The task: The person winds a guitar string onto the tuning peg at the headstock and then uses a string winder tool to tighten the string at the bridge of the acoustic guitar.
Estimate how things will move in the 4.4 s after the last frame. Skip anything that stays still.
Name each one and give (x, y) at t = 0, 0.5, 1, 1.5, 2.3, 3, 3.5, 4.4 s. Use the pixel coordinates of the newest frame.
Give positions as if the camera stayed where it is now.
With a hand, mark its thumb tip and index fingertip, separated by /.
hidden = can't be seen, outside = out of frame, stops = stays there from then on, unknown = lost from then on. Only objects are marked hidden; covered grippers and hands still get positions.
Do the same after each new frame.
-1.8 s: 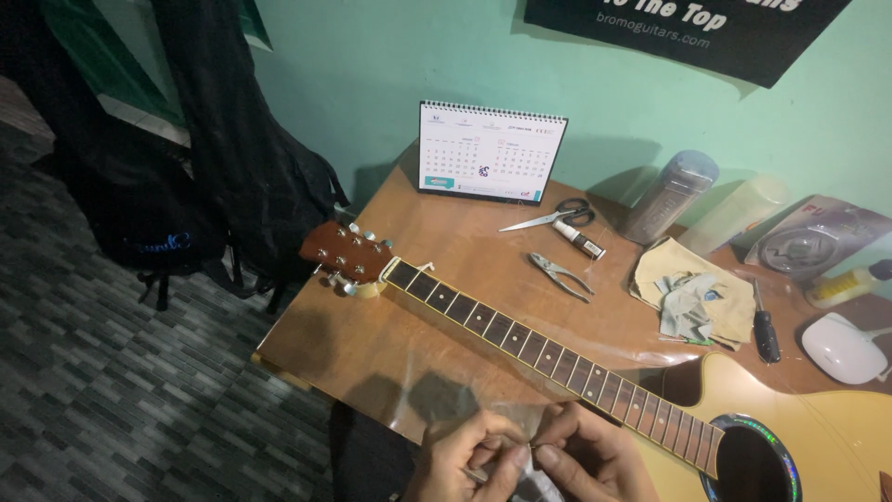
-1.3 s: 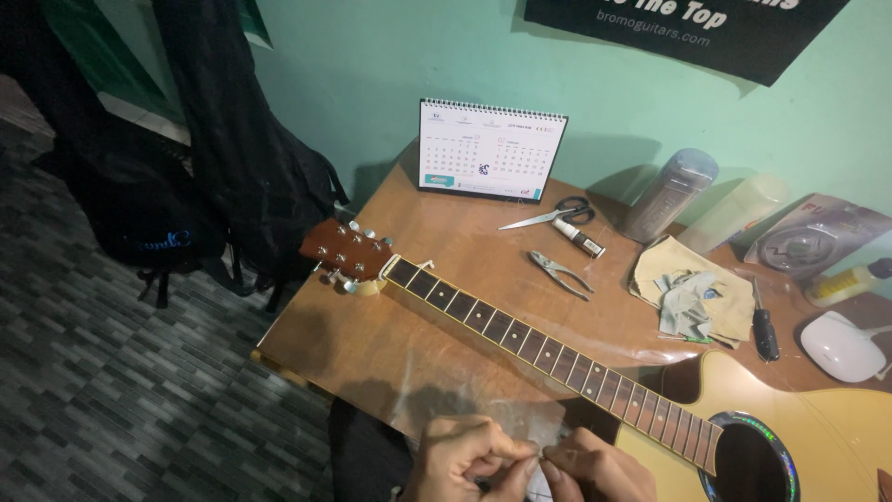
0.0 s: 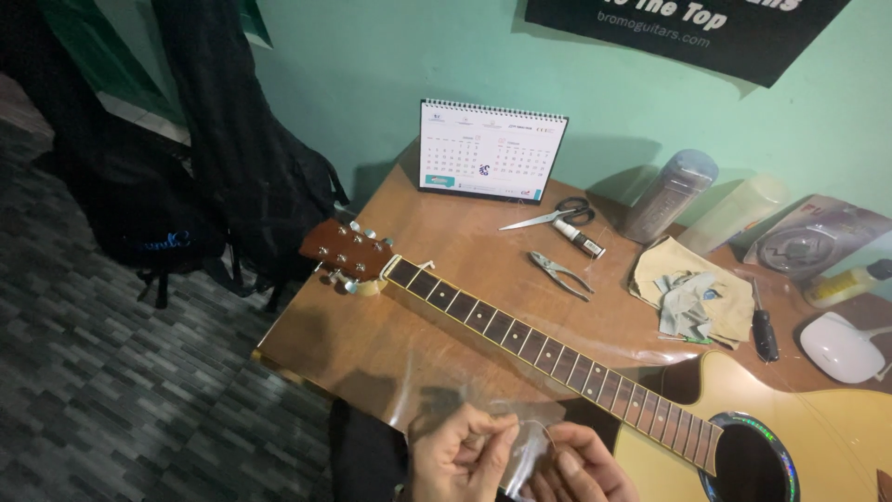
thin metal guitar string: (537, 425) (514, 434) (541, 434) (539, 480) (544, 475) (522, 470) (563, 361) (769, 367)
left hand: (514, 423)/(511, 436) (502, 439)/(501, 441) (522, 435)/(538, 421) (515, 474)/(529, 476) (521, 456)/(532, 464) (490, 461)/(501, 463) (320, 235)/(324, 238) (581, 289)/(576, 287)
right hand: (560, 458)/(547, 436) (544, 442)/(523, 432) (562, 447)/(557, 439) (561, 486)/(552, 458) (570, 483)/(565, 473) (533, 494)/(533, 473) outside outside

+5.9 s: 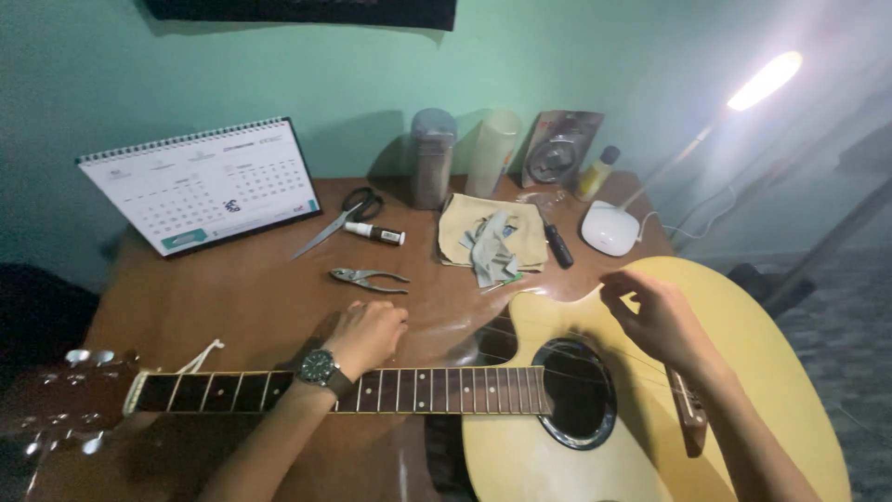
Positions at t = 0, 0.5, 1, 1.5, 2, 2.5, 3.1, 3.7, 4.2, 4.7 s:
thin metal guitar string: (495, 332) (488, 361) (475, 362) stops
black-handled screwdriver: (555, 240) (555, 237) (849, 395) outside (703, 480) (673, 427) (619, 450) (626, 455) (622, 482) outside
left hand: (402, 326)/(400, 328) (414, 325)/(409, 327) (430, 331)/(426, 267) (708, 458)/(809, 420) (655, 414)/(609, 384) (693, 411)/(693, 411) (562, 439)/(562, 430) (578, 440)/(574, 429) (604, 480)/(661, 444) outside/(639, 499)
right hand: (612, 304)/(600, 282) (558, 248)/(563, 245) (849, 433)/(830, 396) outside/(742, 496) outside/(715, 476) (661, 462)/(665, 428) (646, 478)/(644, 452) (663, 463)/(641, 458) (646, 468)/(621, 477) outside

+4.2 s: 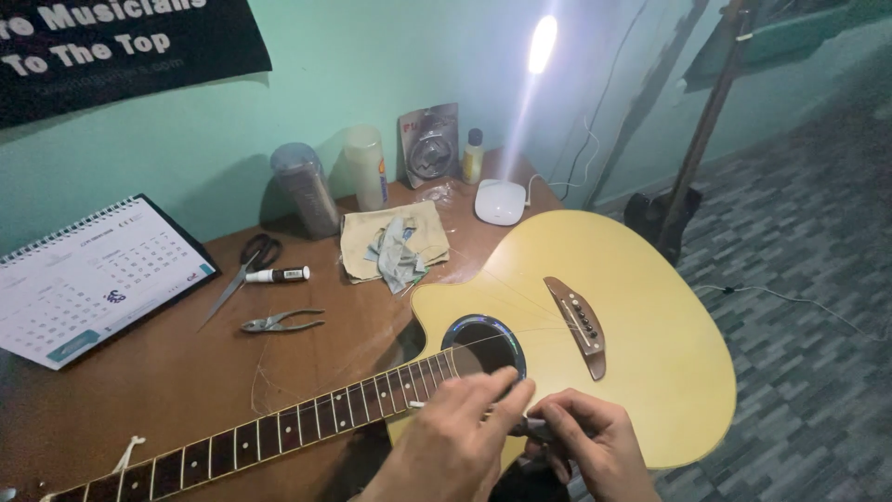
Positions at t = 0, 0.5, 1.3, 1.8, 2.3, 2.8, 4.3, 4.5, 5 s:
thin metal guitar string: (383, 376) (383, 376) (383, 376) (383, 376) (383, 376) (415, 352) (415, 359) stops
black-handled screwdriver: (521, 425) (567, 468) (619, 401) (634, 374) (631, 371) (632, 377) (612, 382) stops
left hand: (497, 429)/(529, 381) (529, 453)/(534, 435) (513, 419)/(510, 405) (540, 395)/(538, 392) (502, 384)/(502, 382) (565, 323)/(569, 327) (544, 324)/(544, 331) stops
right hand: (545, 406)/(532, 422) (588, 477)/(576, 476) (618, 415)/(609, 392) (633, 388)/(624, 368) (631, 383)/(625, 367) (633, 387)/(626, 367) (611, 400)/(617, 381) stops

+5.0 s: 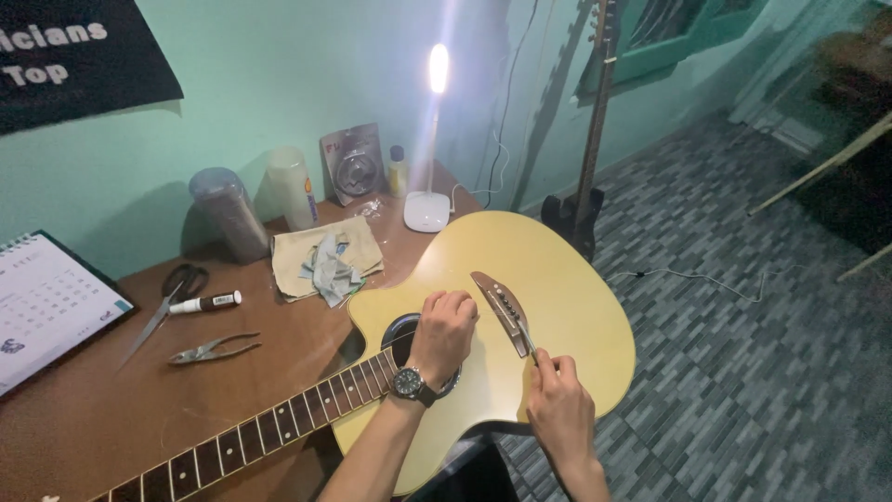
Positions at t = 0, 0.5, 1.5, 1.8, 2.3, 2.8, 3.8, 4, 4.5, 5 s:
black-handled screwdriver: (534, 354) (533, 354) (526, 357) (518, 347) (507, 347) (508, 355) (507, 355) (518, 355) (526, 356) (537, 359)
left hand: (466, 312)/(470, 318) (448, 323)/(460, 331) (450, 342)/(445, 352) stops
right hand: (536, 373)/(537, 353) (529, 371)/(534, 351) (521, 374)/(529, 355) (514, 378)/(525, 335) (499, 355)/(508, 345) (500, 364)/(510, 350) (496, 355)/(510, 351) (509, 363)/(519, 355) (519, 362)/(522, 355) (533, 375)/(540, 349)

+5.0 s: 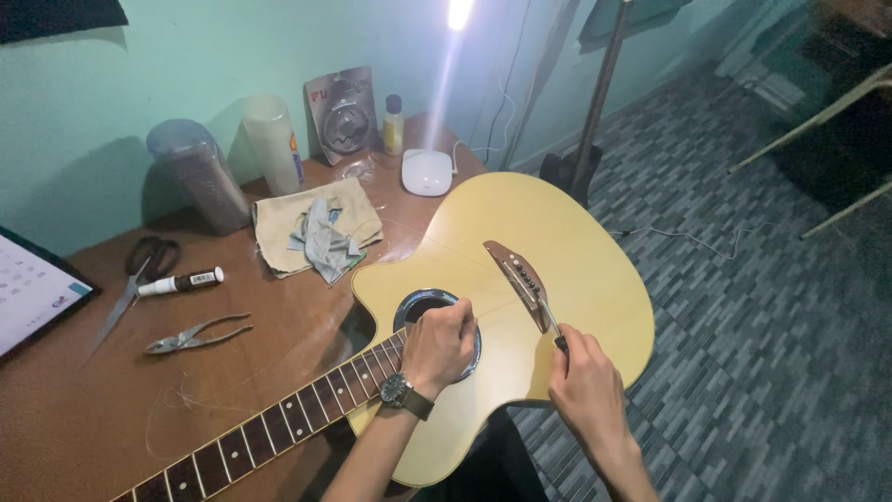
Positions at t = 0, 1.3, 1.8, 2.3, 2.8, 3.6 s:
black-handled screwdriver: (557, 337) (546, 334) (546, 336) (551, 332) (556, 336) (562, 292)
right hand: (555, 354)/(560, 326) (544, 352)/(551, 326) (541, 351)/(550, 327) (551, 348)/(547, 320) (570, 358)/(556, 318) (550, 302)/(552, 290)

